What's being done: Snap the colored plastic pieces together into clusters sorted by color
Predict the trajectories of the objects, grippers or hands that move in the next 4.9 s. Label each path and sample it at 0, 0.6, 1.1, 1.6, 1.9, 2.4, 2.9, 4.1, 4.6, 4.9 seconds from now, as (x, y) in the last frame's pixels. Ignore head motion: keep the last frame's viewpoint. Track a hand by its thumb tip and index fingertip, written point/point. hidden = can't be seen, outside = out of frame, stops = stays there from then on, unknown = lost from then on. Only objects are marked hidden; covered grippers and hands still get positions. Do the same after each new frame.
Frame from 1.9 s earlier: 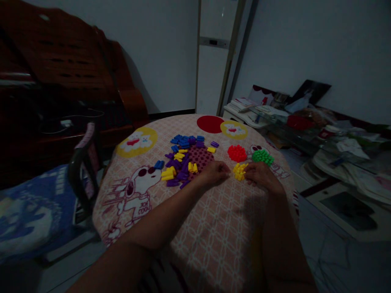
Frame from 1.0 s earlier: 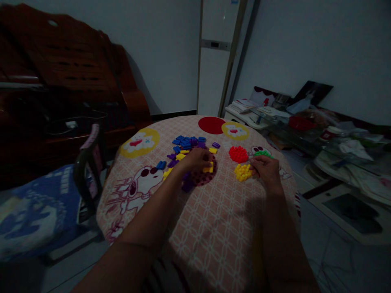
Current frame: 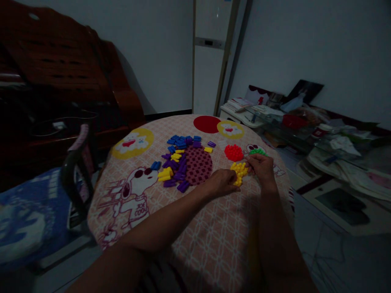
yellow plastic piece: (180, 151) (180, 151) (180, 151) (180, 151) (183, 152) (188, 152) (232, 162) hidden hidden hidden
yellow plastic piece: (176, 157) (176, 157) (176, 157) (176, 157) (176, 157) (176, 157) (176, 157) (183, 157) (216, 156) (230, 161)
left hand: (238, 188)/(234, 184) (237, 183)/(233, 177) (239, 183)/(232, 177) (223, 164)/(220, 164) (184, 151)/(181, 148) (188, 152)/(186, 152) (228, 163)/(230, 163) (182, 162)/(182, 160) (218, 161)/(220, 156) (232, 161)/(229, 157)
right hand: (246, 157)/(247, 160) (253, 157)/(252, 161) (245, 158)/(246, 166) (252, 158)/(249, 162) (252, 158)/(251, 162) (253, 158)/(251, 162) (237, 161)/(236, 160) (254, 171)/(253, 169) (240, 162)/(241, 160) (234, 167)/(234, 159)

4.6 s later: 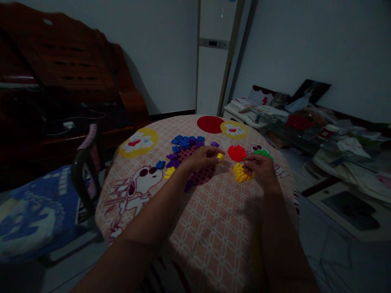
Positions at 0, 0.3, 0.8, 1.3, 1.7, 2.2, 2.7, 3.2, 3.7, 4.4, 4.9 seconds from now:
yellow plastic piece: (220, 156) (234, 161) (249, 161) (255, 178) (253, 177) hidden hidden hidden hidden hidden hidden
yellow plastic piece: (212, 150) (212, 150) (212, 150) (212, 150) (212, 150) (212, 150) (214, 153) (223, 159) (245, 182) (251, 180) hidden
left hand: (222, 162)/(224, 156) (236, 161)/(232, 158) (236, 158)/(235, 159) (227, 157)/(226, 155) (217, 151)/(217, 149) (195, 147)/(197, 144) (214, 161)/(216, 154) (218, 163)/(224, 159) (244, 186)/(247, 182) (250, 185)/(250, 180) (181, 172)/(179, 166)
right hand: (244, 162)/(244, 161) (237, 167)/(238, 159) (256, 163)/(255, 161) (258, 175)/(256, 176) (258, 175)/(256, 174) (262, 171)/(260, 169) (259, 168)/(255, 167) (257, 167)/(253, 166) stops

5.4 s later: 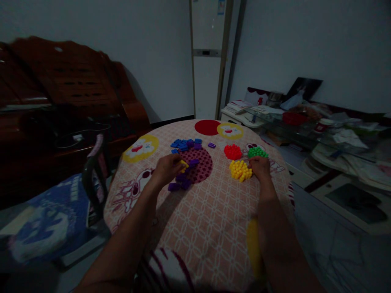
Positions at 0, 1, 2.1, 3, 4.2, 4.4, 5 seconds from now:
yellow plastic piece: (183, 166) (225, 166) (232, 169) hidden hidden hidden hidden
yellow plastic piece: (169, 173) (169, 173) (169, 173) (169, 173) (169, 173) (170, 171) (174, 165)
left hand: (185, 166)/(184, 165) (223, 170)/(221, 168) (237, 183)/(232, 161) (239, 183)/(237, 161) (226, 177)/(225, 160) (196, 165)/(196, 162) (173, 167)/(174, 167)

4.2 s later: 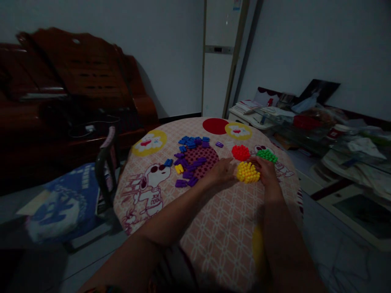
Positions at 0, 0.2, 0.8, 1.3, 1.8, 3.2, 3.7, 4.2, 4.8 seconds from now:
yellow plastic piece: (180, 169) (181, 167) (183, 162) (192, 159) (216, 159) (236, 168) (238, 168) hidden hidden
purple plastic piece: hidden hidden hidden hidden hidden (201, 161) (201, 161) (215, 160) (234, 157)
left hand: (233, 177)/(233, 160) (203, 163)/(203, 160) (180, 163)/(181, 163) (192, 163)/(193, 160) (212, 160)/(214, 155) (232, 171)/(236, 165) (233, 172)/(238, 166) (205, 161)/(206, 153) (237, 162)/(239, 156)
right hand: (254, 157)/(252, 159) (254, 156)/(252, 159) (255, 155)/(252, 158) (256, 153)/(252, 159) (256, 152)/(252, 159) (255, 154)/(251, 159) (255, 153)/(251, 159) (257, 153)/(253, 158) (240, 157)/(241, 155)

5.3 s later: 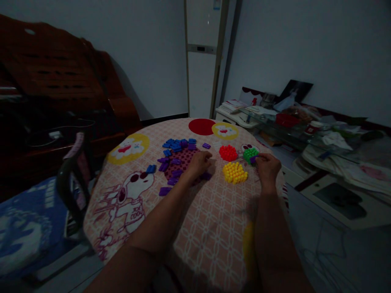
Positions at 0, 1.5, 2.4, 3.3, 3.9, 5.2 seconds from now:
purple plastic piece: (253, 160) hidden (259, 172) stops
purple plastic piece: hidden hidden hidden (265, 161) (259, 171) hidden
purple plastic piece: (206, 176) (206, 176) (206, 176) (206, 176) (208, 176) (268, 166)
left hand: (208, 163)/(212, 157) (196, 163)/(195, 149) (196, 163)/(198, 157) (206, 168)/(209, 167) (202, 177)/(210, 173) (188, 164)/(189, 161)
right hand: (256, 158)/(256, 155) (244, 153)/(243, 159) (260, 157)/(259, 161) (267, 160)/(267, 163) (262, 168)/(262, 172) (270, 163)/(271, 164)

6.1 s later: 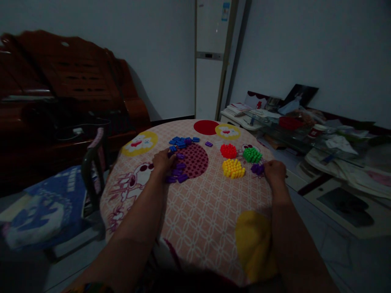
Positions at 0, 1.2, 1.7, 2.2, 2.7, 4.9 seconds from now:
purple plastic piece: (170, 154) (220, 165) (233, 161) (267, 167) (266, 171) hidden
left hand: (174, 155)/(169, 150) (222, 163)/(216, 167) (227, 168)/(226, 167) (221, 164)/(220, 164) (220, 164)/(219, 164) (197, 146)/(199, 145)
right hand: (265, 164)/(264, 167) (226, 165)/(226, 164) (230, 164)/(229, 161) (268, 171)/(270, 168) (265, 177)/(264, 176) (270, 161)/(268, 156)

